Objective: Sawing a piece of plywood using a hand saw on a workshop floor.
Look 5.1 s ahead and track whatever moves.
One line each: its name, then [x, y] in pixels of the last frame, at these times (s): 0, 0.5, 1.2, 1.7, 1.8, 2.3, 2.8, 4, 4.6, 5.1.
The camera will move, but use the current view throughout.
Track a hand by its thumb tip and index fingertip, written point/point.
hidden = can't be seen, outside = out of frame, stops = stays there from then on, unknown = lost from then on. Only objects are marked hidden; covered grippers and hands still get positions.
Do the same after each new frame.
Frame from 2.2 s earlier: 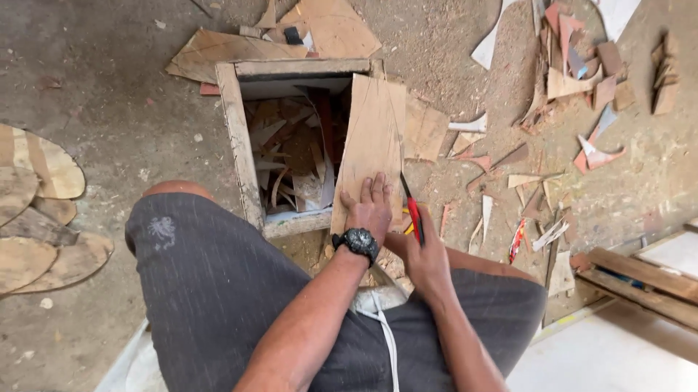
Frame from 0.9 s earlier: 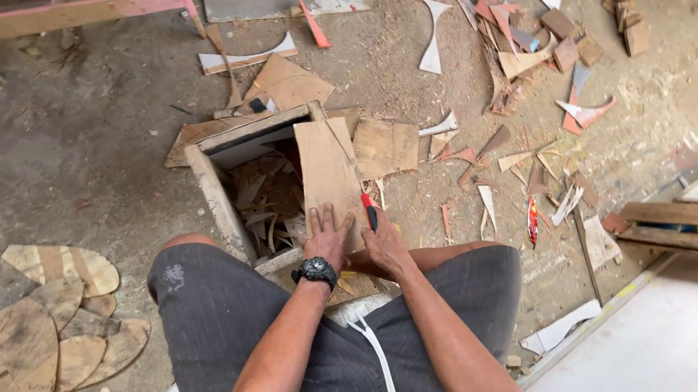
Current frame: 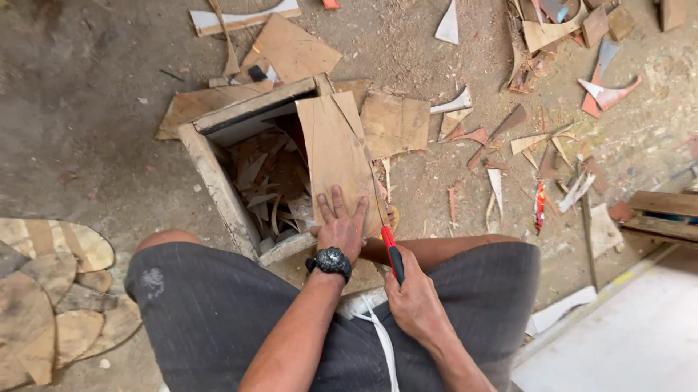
rectangular plywood piece with pencil outline: [339, 163] [340, 165] [345, 164] [350, 185] [350, 185] [350, 185] [329, 192] [303, 212] [310, 195] [310, 201]
hand saw with red and black handle: [385, 230] [395, 226] [399, 221] [399, 228] [405, 226] [398, 235] [384, 243] [366, 256] [377, 255] [380, 259]
open wooden box of scraps: [270, 170] [270, 170] [270, 170] [270, 175] [270, 173] [268, 185] stops
left hand: [362, 243]/[365, 200] [364, 240]/[367, 199] [364, 244]/[359, 197] [309, 251]/[305, 243] [306, 249]/[304, 249] [291, 250]/[286, 241] [327, 224]/[309, 215] [302, 239]/[277, 222] [301, 232]/[289, 223] [323, 242]/[270, 198]
right hand: [391, 275]/[390, 254] [400, 265]/[397, 260] [403, 266]/[402, 243] [403, 270]/[405, 243] [408, 270]/[409, 242] [402, 280]/[403, 251] [392, 289]/[394, 259] [383, 299]/[378, 267] [392, 305]/[393, 271] [395, 306]/[394, 267]

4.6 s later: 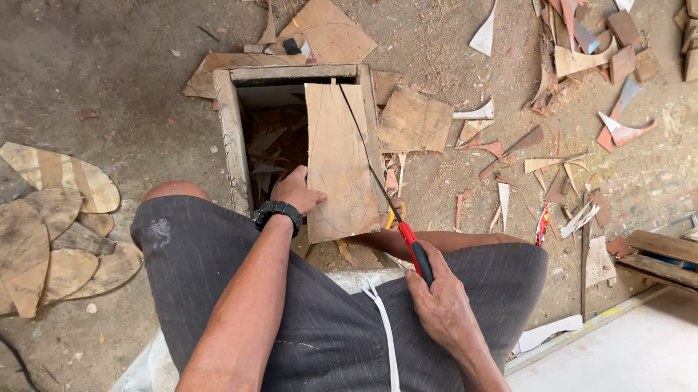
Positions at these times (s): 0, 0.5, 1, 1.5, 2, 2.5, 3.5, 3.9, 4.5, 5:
rectangular plywood piece with pencil outline: [340, 162] [338, 169] [339, 165] [336, 163] [341, 164] [339, 169] [337, 168] [339, 166] [336, 177] [338, 183]
hand saw with red and black handle: [402, 225] [404, 230] [404, 226] [374, 192] [376, 187] [374, 190] [367, 185] [370, 180] [389, 221] [397, 235]
left hand: [322, 200]/[312, 189] [342, 213]/[297, 162] [332, 203]/[355, 175] [345, 209]/[355, 183] [346, 210]/[358, 181] [343, 217]/[357, 182] [342, 218]/[357, 180] [344, 220]/[359, 185] [363, 211]/[331, 160] [317, 175]/[302, 172]
right hand: [412, 273]/[414, 244] [414, 275]/[416, 240] [418, 269]/[416, 227] [377, 219]/[376, 191] [382, 214]/[380, 187] [380, 216]/[377, 188] [373, 204]/[371, 181] [375, 204]/[372, 178] [396, 253]/[397, 220] [404, 276]/[407, 238]

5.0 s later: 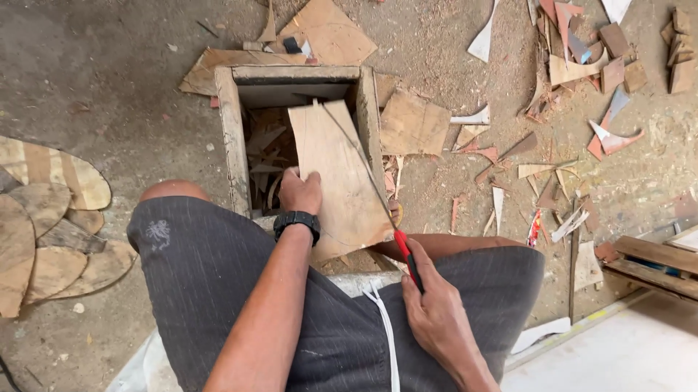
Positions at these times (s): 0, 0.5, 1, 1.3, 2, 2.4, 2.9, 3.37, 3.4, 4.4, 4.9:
rectangular plywood piece with pencil outline: [337, 180] [368, 163] [366, 156] [366, 162] [369, 160] [369, 161] [367, 158] [367, 156] [369, 154] [363, 163] [364, 156]
hand saw with red and black handle: [398, 234] [417, 232] [425, 231] [396, 185] [399, 183] [406, 196] [398, 186] [406, 203] [403, 193] [396, 188] [406, 199]
left hand: [315, 171]/[300, 167] [362, 176]/[335, 149] [375, 188]/[326, 140] [376, 188]/[330, 139] [378, 188]/[331, 141] [379, 190]/[331, 143] [376, 188]/[331, 144] [374, 188]/[330, 145] stops
right hand: [404, 276]/[408, 238] [418, 271]/[428, 238] [430, 268]/[435, 236] [397, 201]/[398, 177] [398, 202]/[400, 178] [405, 215]/[410, 192] [398, 212]/[403, 185] [412, 229]/[408, 205] [406, 223]/[405, 198] [398, 209]/[401, 183] [408, 228]/[410, 200]

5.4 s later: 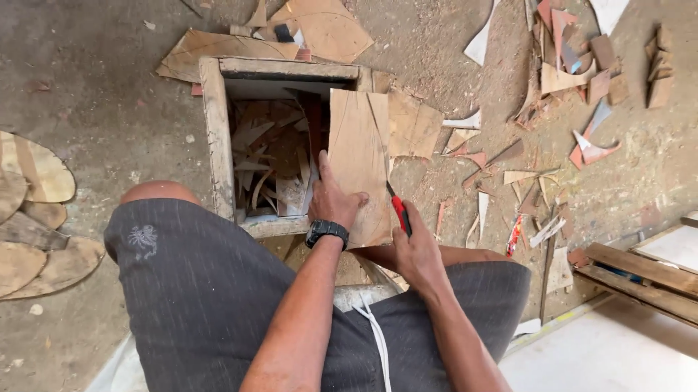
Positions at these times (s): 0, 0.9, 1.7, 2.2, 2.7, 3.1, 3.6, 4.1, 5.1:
rectangular plywood piece with pencil outline: [359, 166] [357, 168] [361, 168] [356, 181] [351, 172] [350, 166] [352, 161] [352, 170] [352, 167]
hand saw with red and black handle: [396, 200] [393, 198] [390, 196] [390, 198] [406, 245] [387, 193] [389, 192] [389, 202] [391, 199]
left hand: [364, 197]/[320, 151] [365, 197]/[321, 152] [369, 199]/[325, 153] [368, 228]/[377, 204] [354, 224]/[370, 197] [359, 224]/[371, 196] stops
right hand: [397, 229]/[401, 201] [393, 223]/[398, 196] [388, 223]/[393, 194] [386, 223]/[394, 193] [407, 280]/[412, 241] [386, 221]/[390, 191] [389, 221]/[395, 194] [391, 226]/[395, 198] [390, 230]/[396, 199]

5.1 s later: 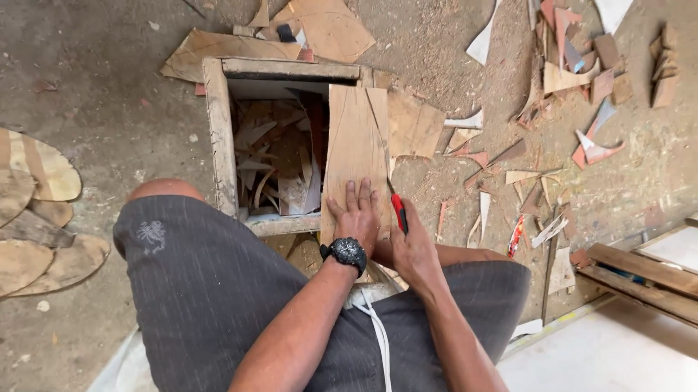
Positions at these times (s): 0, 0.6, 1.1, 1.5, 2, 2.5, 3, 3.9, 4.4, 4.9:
hand saw with red and black handle: [395, 198] [391, 195] [391, 200] [406, 226] [390, 193] [389, 191] [404, 230] [405, 230] [387, 189] [390, 186]
right hand: [394, 229]/[399, 198] [388, 216]/[392, 188] [391, 221]/[396, 193] [406, 260]/[413, 228] [391, 216]/[393, 190] [393, 211]/[396, 186] [405, 261]/[412, 229] [409, 269]/[415, 235] [387, 215]/[390, 187] [393, 208]/[395, 184]

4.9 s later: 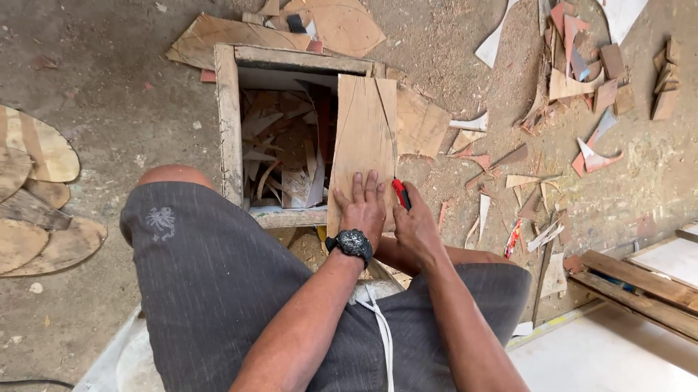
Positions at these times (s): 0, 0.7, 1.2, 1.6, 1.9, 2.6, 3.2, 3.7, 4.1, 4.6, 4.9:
hand saw with red and black handle: [398, 185] [394, 191] [397, 187] [401, 200] [411, 227] [397, 197] [396, 193] [401, 196] [400, 201] [401, 187] [410, 225]
right hand: [400, 208]/[403, 184] [392, 213]/[396, 183] [395, 212]/[402, 185] [401, 229]/[408, 200] [408, 251]/[417, 220] [390, 224]/[402, 194] [399, 217]/[404, 191] [404, 224]/[410, 198] [399, 232]/[404, 202] [403, 213]/[409, 187] [410, 261]/[418, 229]

